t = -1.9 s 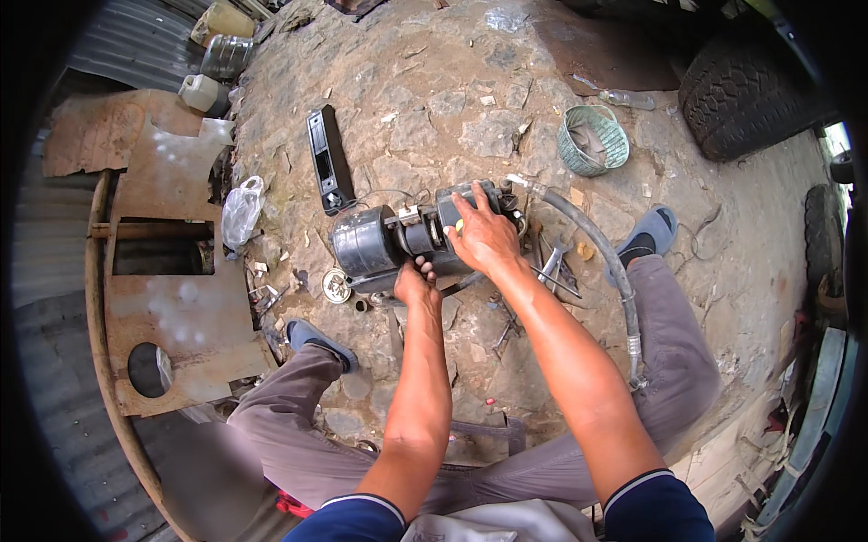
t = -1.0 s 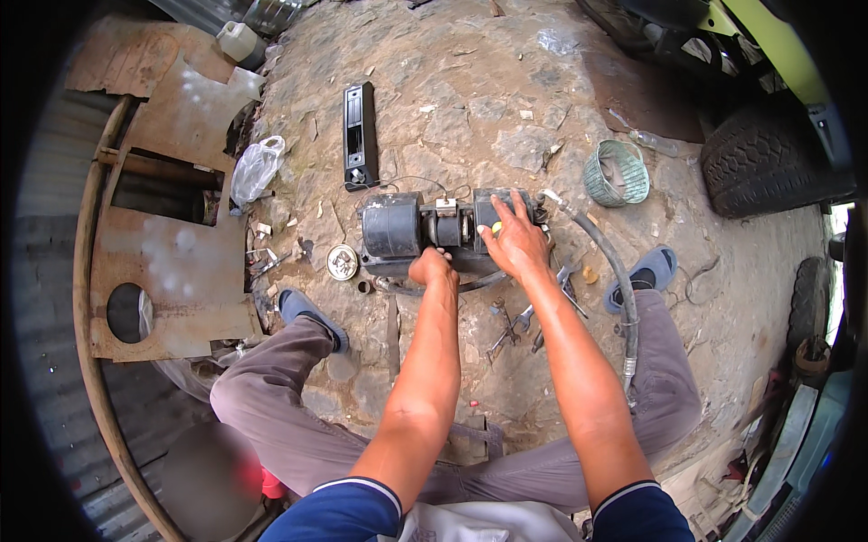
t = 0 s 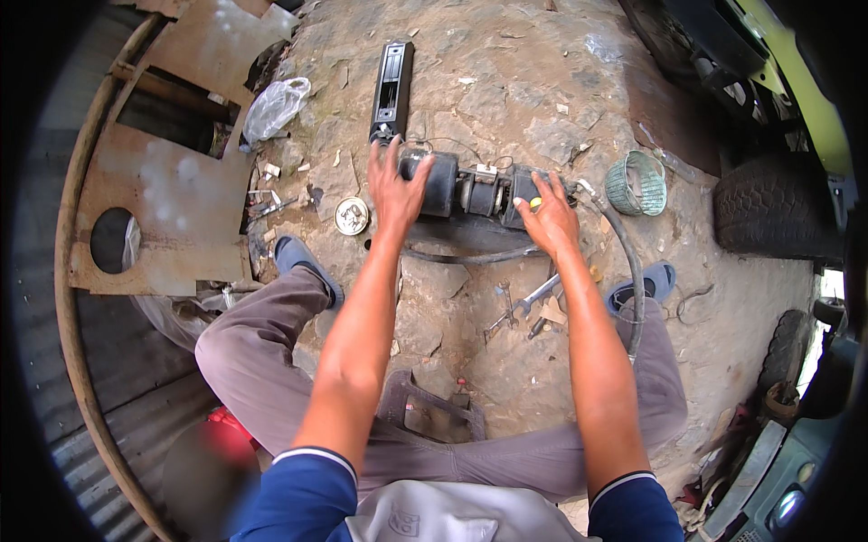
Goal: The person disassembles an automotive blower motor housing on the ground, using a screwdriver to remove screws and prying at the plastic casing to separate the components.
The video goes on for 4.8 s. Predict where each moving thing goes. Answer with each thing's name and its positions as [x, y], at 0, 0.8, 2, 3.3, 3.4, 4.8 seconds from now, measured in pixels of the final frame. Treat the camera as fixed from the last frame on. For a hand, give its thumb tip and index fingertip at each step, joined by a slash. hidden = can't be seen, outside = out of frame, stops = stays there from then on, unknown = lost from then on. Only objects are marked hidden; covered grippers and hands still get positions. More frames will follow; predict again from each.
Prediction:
yellow and black handled screwdriver: [534, 203] [488, 117] [456, 129] hidden hidden hidden
left hand: [429, 161]/[397, 141] [445, 163]/[417, 142] [447, 161]/[418, 140] unknown
right hand: [520, 201]/[538, 174] [452, 101]/[472, 121] [432, 115]/[446, 124] [445, 150]/[465, 145] [445, 149]/[465, 142] [442, 145]/[458, 143]

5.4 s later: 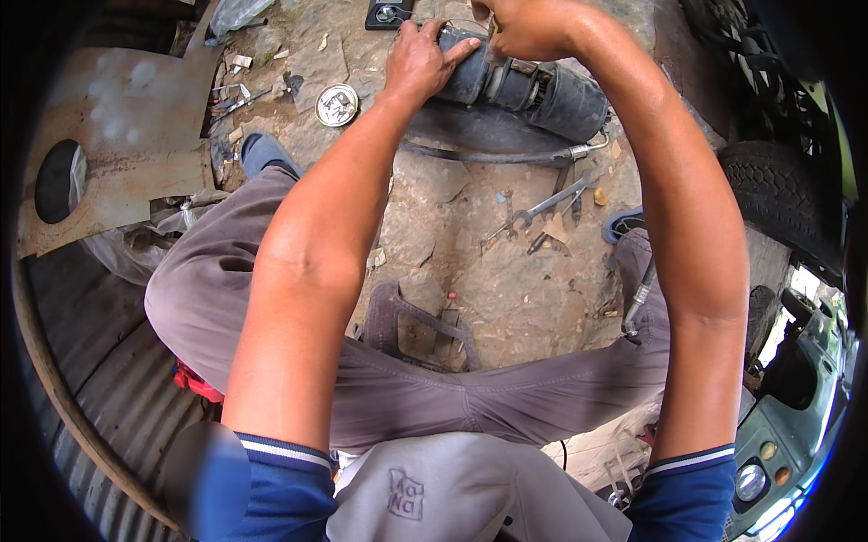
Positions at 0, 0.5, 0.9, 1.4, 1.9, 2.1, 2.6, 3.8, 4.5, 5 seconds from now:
black blower motor housing with attached hoses: [502, 96] [498, 95] [499, 97] [490, 109] [496, 93] [490, 89] [493, 94] [482, 103] [495, 113] [496, 108]
yellow and black handled screwdriver: [492, 27] hidden hidden hidden [627, 110] [573, 84] [564, 100] [565, 115] [579, 139] [697, 296]
left hand: [479, 45]/[436, 24] [473, 46]/[429, 23] [472, 48]/[431, 24] [463, 50]/[433, 24] [457, 44]/[428, 21] [446, 42]/[419, 20] [466, 112]/[461, 106] [452, 109]/[455, 113] [470, 129]/[475, 125] [469, 119]/[473, 119]
right hand: [497, 39]/[498, 25] [498, 40]/[499, 14] [491, 42]/[489, 13] [480, 50]/[493, 29] [653, 47]/[638, 46] [566, 87]/[576, 68] [554, 97]/[569, 77] [551, 106]/[569, 82] [562, 132]/[580, 105] [642, 246]/[657, 234]

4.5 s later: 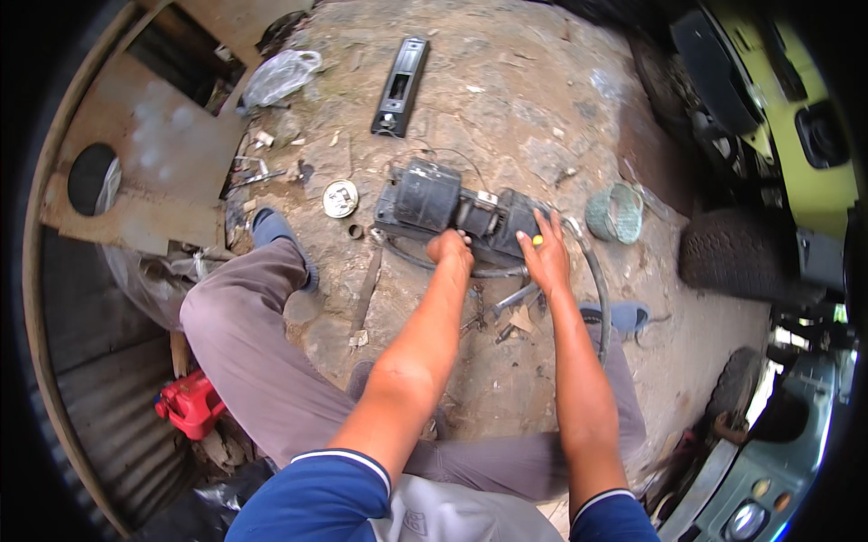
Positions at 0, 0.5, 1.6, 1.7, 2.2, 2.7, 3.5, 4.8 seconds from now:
black blower motor housing with attached hoses: [471, 220] [473, 214] [467, 226] [466, 230] [464, 236] [455, 255] [455, 264] [474, 231]
yellow and black handled screwdriver: [537, 240] [652, 365] [605, 264] [590, 253] [579, 282] [573, 310] [574, 312] [584, 261]
left hand: [450, 232]/[454, 229] [450, 223]/[453, 224] [440, 239]/[439, 244] [436, 244]/[436, 248] [431, 250]/[433, 253] [427, 273]/[424, 266] [430, 284]/[434, 282] [462, 225]/[449, 192]
right hand: [523, 235]/[540, 211] [596, 328]/[612, 316] [587, 269]/[594, 258] [576, 261]/[581, 257] [572, 282]/[580, 280] [564, 314]/[571, 307] [559, 322]/[567, 311] [572, 263]/[577, 255]

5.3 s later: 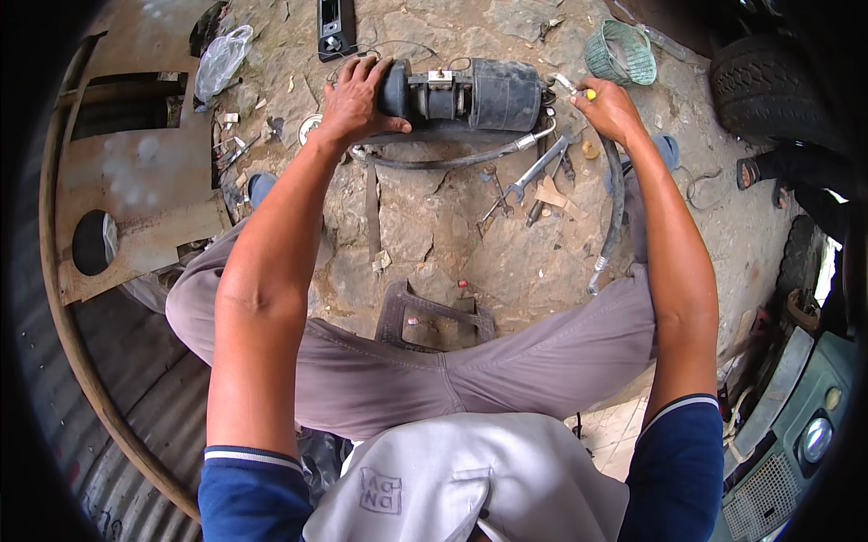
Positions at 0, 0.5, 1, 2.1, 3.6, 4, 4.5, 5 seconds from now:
yellow and black handled screwdriver: [590, 95] [619, 89] [548, 41] [367, 43] hidden hidden hidden hidden
left hand: [404, 131]/[390, 56] [394, 131]/[393, 58] [395, 114]/[394, 46] [396, 117]/[393, 53] [397, 109]/[401, 45] [401, 110]/[395, 47] [399, 109]/[406, 47] [398, 107]/[399, 41]
right hand: [574, 98]/[580, 88] [593, 77]/[602, 74] outside/[516, 16] [352, 38]/[360, 36] [373, 59]/[386, 47] [384, 49]/[406, 41] [365, 55]/[388, 47] [361, 64]/[384, 63]

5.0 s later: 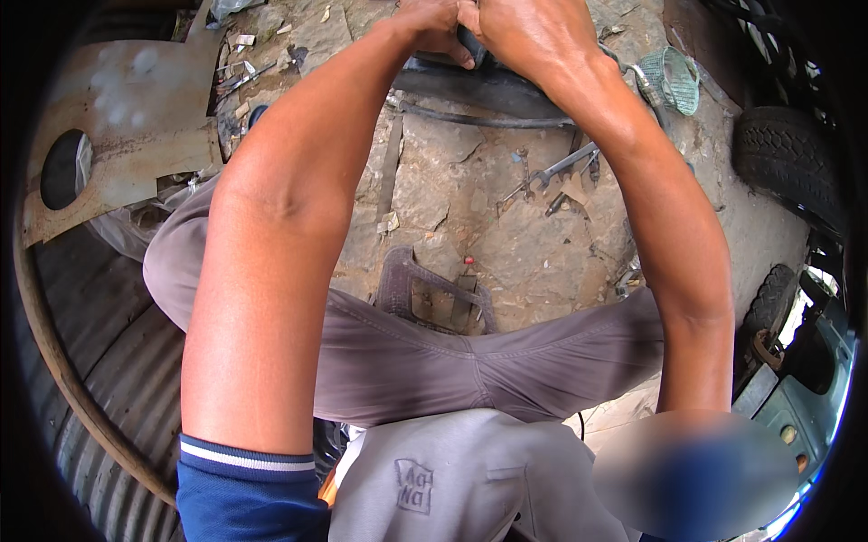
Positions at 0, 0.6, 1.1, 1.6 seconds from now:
black blower motor housing with attached hoses: [499, 81] [499, 74] [502, 69] [510, 66]
right hand: [474, 7]/[493, 15] outside outside [533, 1]/outside

